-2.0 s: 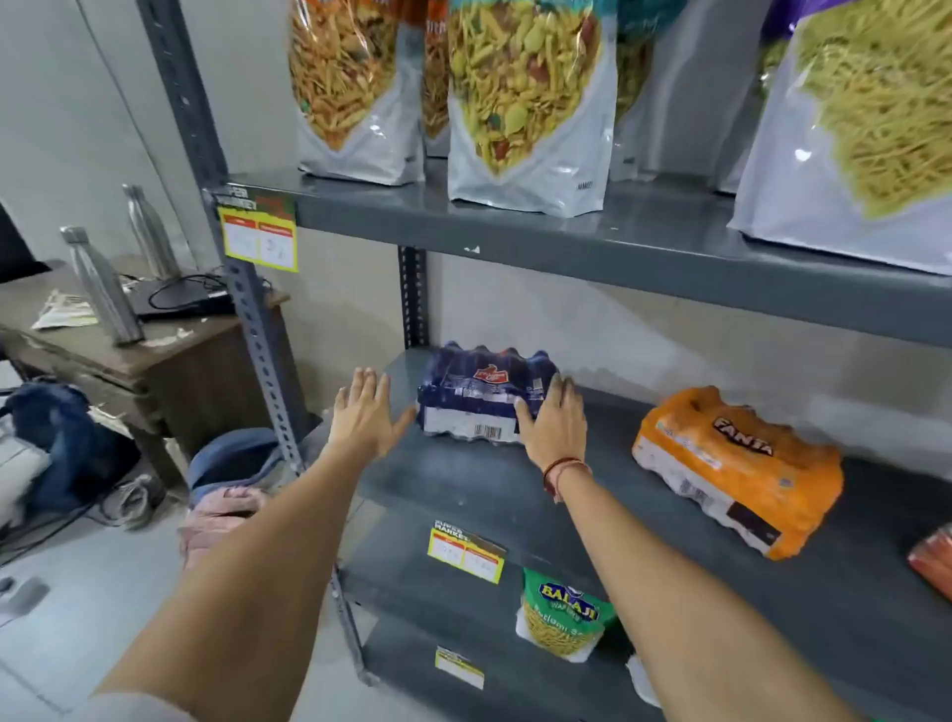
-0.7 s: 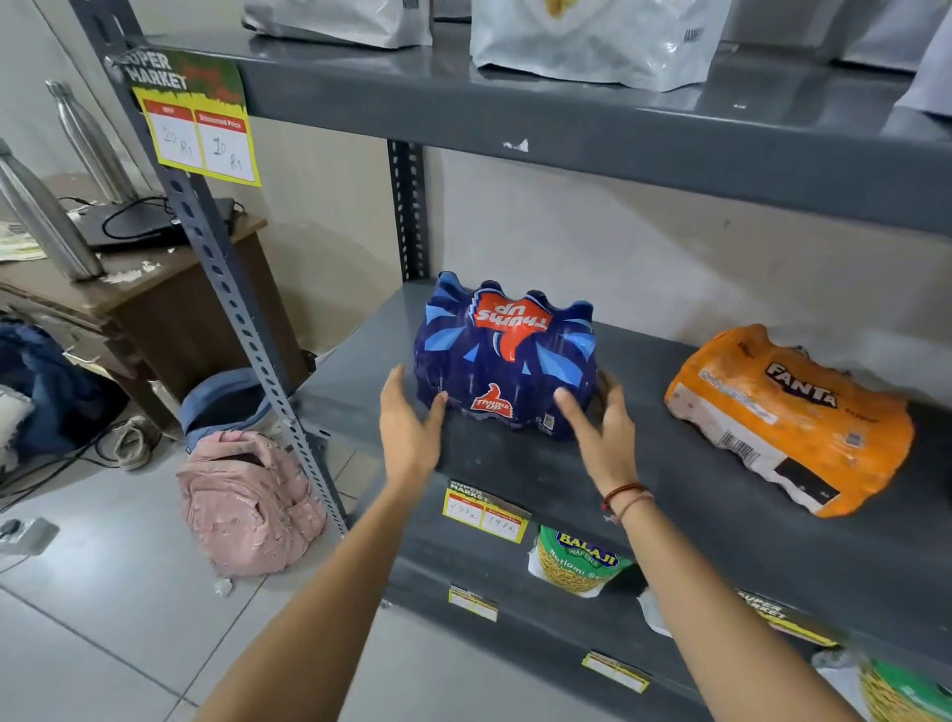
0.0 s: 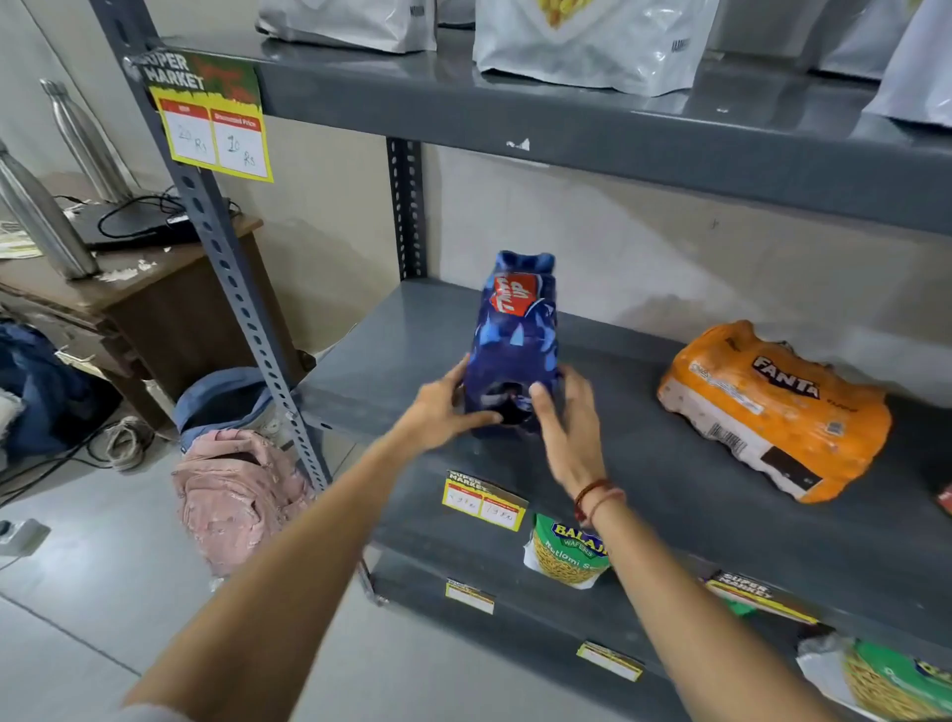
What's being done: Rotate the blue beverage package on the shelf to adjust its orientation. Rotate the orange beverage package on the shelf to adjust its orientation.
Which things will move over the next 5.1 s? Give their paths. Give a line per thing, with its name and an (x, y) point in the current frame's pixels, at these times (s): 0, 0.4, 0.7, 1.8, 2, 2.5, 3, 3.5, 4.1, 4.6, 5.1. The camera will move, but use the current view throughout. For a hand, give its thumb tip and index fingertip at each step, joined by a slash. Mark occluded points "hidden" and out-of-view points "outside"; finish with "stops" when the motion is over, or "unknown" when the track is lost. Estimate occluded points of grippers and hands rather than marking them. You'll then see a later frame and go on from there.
blue Thums Up bottle pack: (513, 342) (515, 341) (516, 343) (447, 376) stops
orange Fanta bottle pack: (775, 409) (775, 409) (775, 409) (775, 409) (775, 409) (775, 409) (777, 404) (759, 403) (743, 425) (760, 431) (774, 435)
left hand: (503, 420)/(478, 359) (448, 377)/(418, 354) (460, 359)/(437, 346) (384, 388)/(375, 374) (383, 388)/(375, 375) (459, 470)/(455, 471) (713, 393)/(694, 381) (724, 364)/(677, 356) (684, 467)/(659, 440) (887, 552)/(771, 472) (755, 523)/(724, 463)
right hand: (531, 383)/(538, 366) (523, 375)/(564, 349) (551, 383)/(591, 354) (480, 433)/(524, 416) (480, 433)/(524, 414) (567, 447)/(593, 422) (837, 446)/(904, 439) (850, 420)/(835, 436) (831, 507)/(853, 474) outside/(867, 409) (857, 519)/(829, 490)

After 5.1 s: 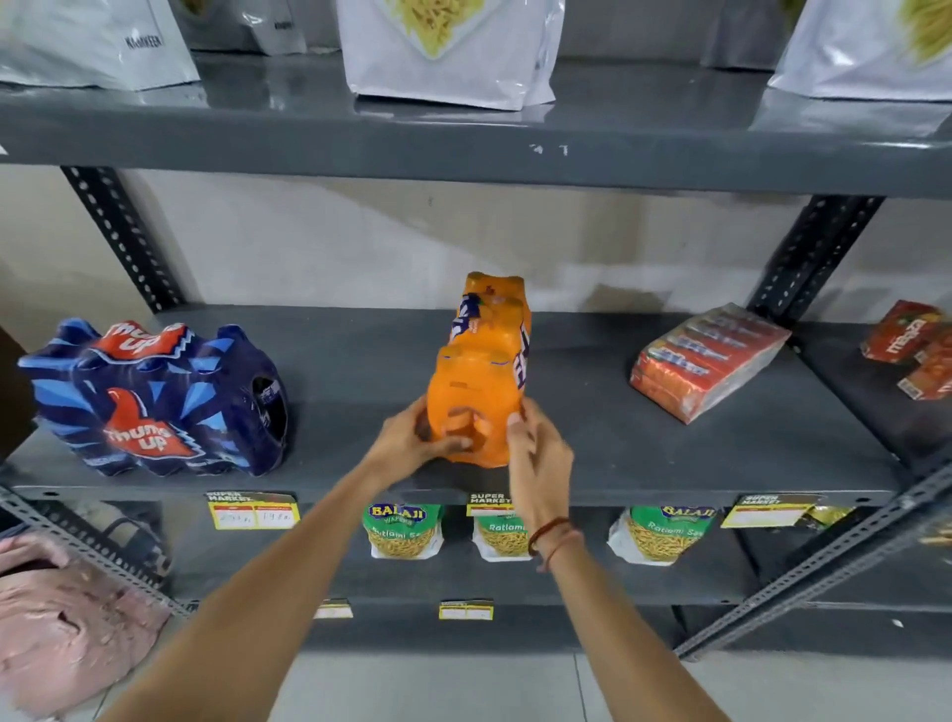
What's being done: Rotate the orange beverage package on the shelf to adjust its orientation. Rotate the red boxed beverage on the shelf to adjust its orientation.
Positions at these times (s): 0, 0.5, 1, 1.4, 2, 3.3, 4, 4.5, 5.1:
orange Fanta bottle pack: (482, 368) (453, 366) (454, 376) (447, 394) (440, 402) (429, 403) stops
red Maaza juice carton pack: (708, 360) (708, 360) (708, 360) (708, 360) (708, 360) (666, 368) (711, 389) (726, 402) (724, 386)
left hand: (472, 443)/(455, 403) (400, 392)/(381, 377) (399, 412)/(370, 389) (388, 441)/(359, 408) (378, 450)/(347, 424) (717, 356)/(643, 359) (723, 400)/(669, 347) (753, 453)/(702, 408) (751, 334)/(768, 360)
right hand: (510, 414)/(507, 399) (516, 362)/(542, 344) (499, 393)/(531, 372) (495, 422)/(531, 396) (495, 430)/(529, 404) (733, 330)/(776, 322) (794, 411)/(842, 418) (861, 395)/(865, 403) (769, 443)/(765, 430)

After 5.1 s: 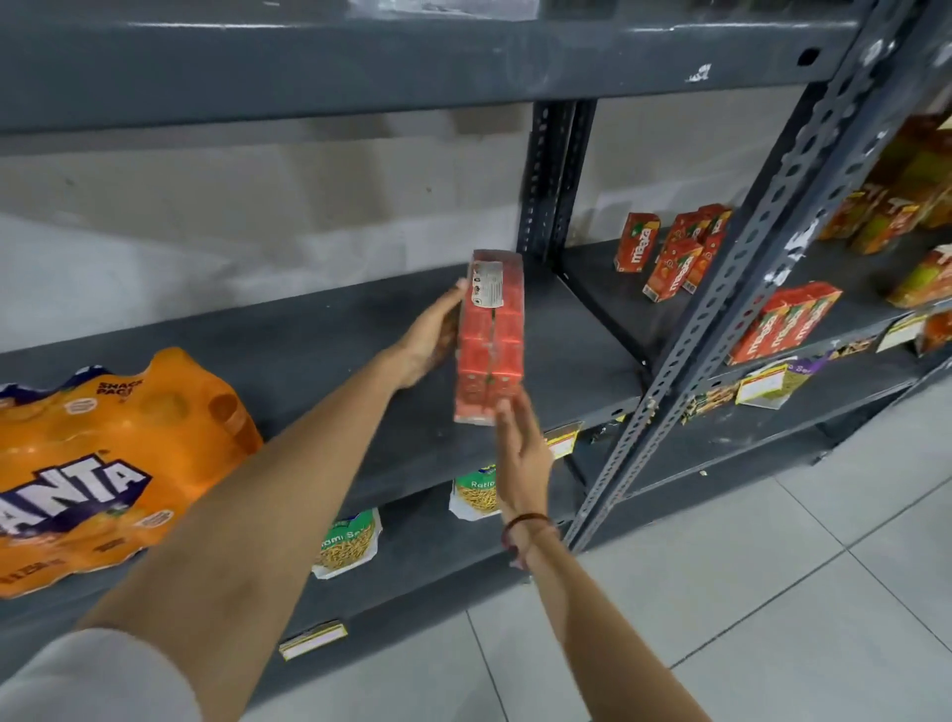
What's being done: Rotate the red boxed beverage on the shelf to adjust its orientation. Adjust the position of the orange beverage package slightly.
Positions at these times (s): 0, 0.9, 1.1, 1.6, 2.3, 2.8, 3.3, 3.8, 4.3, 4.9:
orange Fanta bottle pack: (107, 469) (107, 469) (107, 469) (107, 469) (107, 469) (107, 469) (107, 469) (107, 469) (110, 460) (217, 428)
red Maaza juice carton pack: (491, 335) (453, 337) (448, 342) (441, 376) (477, 366) (516, 361) (524, 357) (549, 351) stops
left hand: (469, 284)/(495, 307) (403, 396)/(377, 354) (403, 396)/(369, 362) (385, 438)/(352, 408) (437, 453)/(392, 416) (461, 435)/(427, 403) (469, 442)/(438, 407) (213, 552)/(213, 532) (29, 568)/outside (142, 524)/(86, 510)
right hand: (497, 399)/(506, 381) (511, 288)/(538, 289) (512, 311)/(524, 307) (511, 388)/(541, 370) (538, 360)/(558, 351) (584, 354)/(601, 346) (587, 356)/(609, 351) (318, 462)/(347, 427) (169, 507)/(231, 437) (271, 474)/(317, 417)

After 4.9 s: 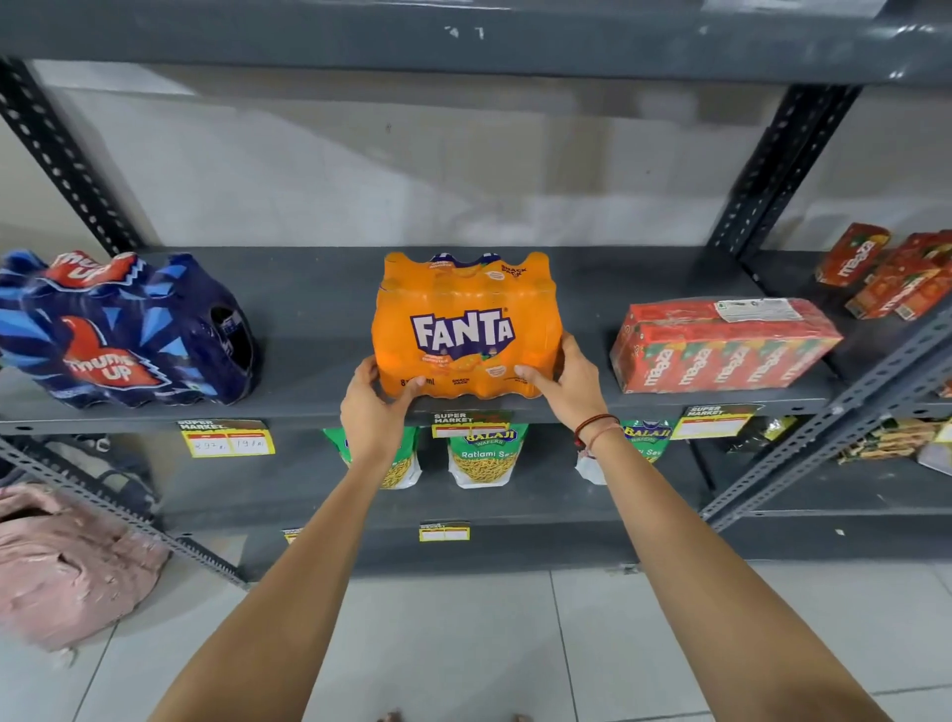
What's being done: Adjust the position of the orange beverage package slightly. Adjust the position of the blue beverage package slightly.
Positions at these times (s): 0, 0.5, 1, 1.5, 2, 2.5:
blue Thums Up bottle pack: (122, 329) (122, 329) (122, 329) (140, 329) (207, 328) (208, 330)
left hand: (424, 372)/(384, 355) (368, 382)/(344, 364) (91, 389)/(78, 391) (80, 365)/(55, 356) (141, 375)/(120, 358) (147, 375)/(120, 356)
right hand: (514, 364)/(546, 334) (512, 354)/(554, 331) (226, 375)/(254, 339) (195, 377)/(234, 343) (260, 376)/(294, 345) (262, 374)/(294, 347)

